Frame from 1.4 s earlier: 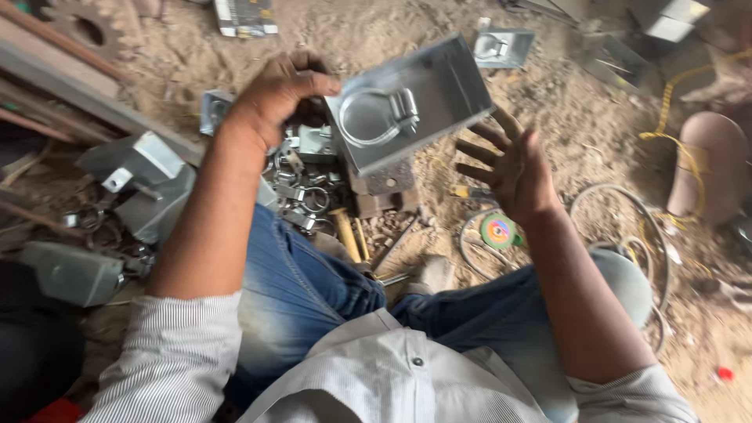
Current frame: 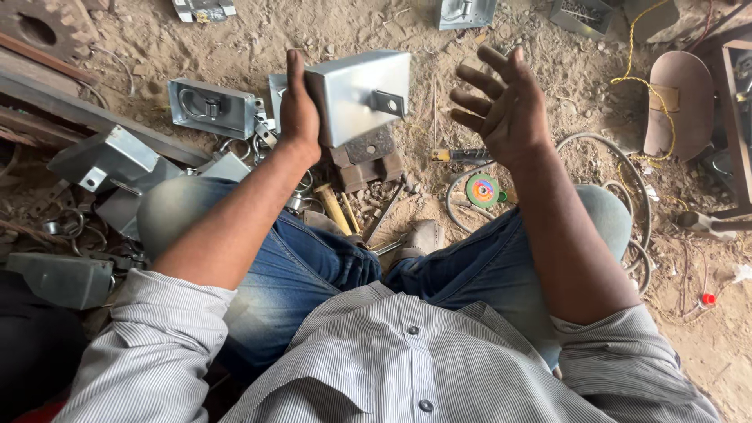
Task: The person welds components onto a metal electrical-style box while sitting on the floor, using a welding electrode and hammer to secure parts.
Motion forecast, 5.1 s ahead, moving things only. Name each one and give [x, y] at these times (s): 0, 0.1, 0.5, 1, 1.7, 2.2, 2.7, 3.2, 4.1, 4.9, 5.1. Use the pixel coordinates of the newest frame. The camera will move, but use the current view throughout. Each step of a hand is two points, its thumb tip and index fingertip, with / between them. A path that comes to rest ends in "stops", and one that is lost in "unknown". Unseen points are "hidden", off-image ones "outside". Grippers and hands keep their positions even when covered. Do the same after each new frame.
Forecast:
galvanized metal box with clamp and tab: [358, 96] [351, 96] [333, 107] [301, 108] [333, 112] [345, 102] [362, 106] stops
small hammer with dark metal handle: [387, 208] [387, 208] [387, 208] [387, 208] [392, 207] [411, 200] [432, 72] [391, 113] [372, 107] [391, 93] [384, 106]
left hand: [294, 60]/[331, 79] [284, 58]/[321, 75] [270, 72]/[306, 80] [224, 70]/[266, 81] [263, 89]/[292, 105] [280, 72]/[310, 93] [300, 95]/[332, 101] stops
right hand: [522, 52]/[483, 47] [532, 44]/[483, 47] [560, 59]/[525, 50] [438, 108]/[438, 104] [395, 200]/[405, 208] [420, 188]/[423, 194] [443, 83]/[433, 110] [404, 121]/[419, 153] [389, 114]/[405, 149] [409, 109]/[415, 143] [398, 114]/[405, 149]

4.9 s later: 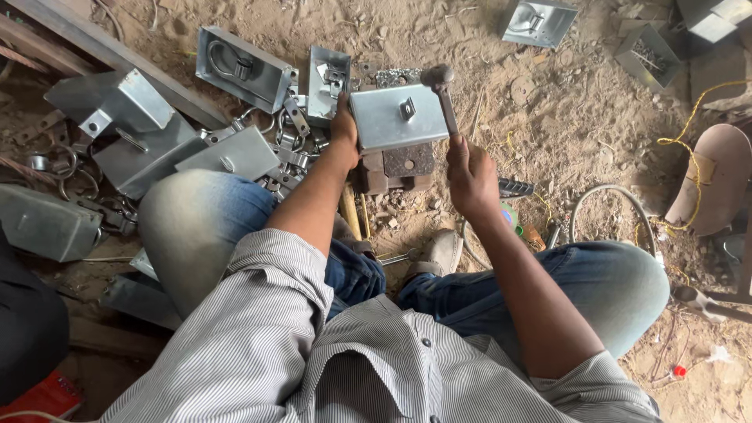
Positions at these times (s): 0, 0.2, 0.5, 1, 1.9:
small hammer with dark metal handle: [451, 125] [438, 136] [434, 151] [447, 141] [436, 219]
right hand: [459, 140]/[453, 174] [445, 142]/[441, 178] [443, 159]/[442, 195] [454, 155]/[448, 189] [439, 228]/[438, 227]

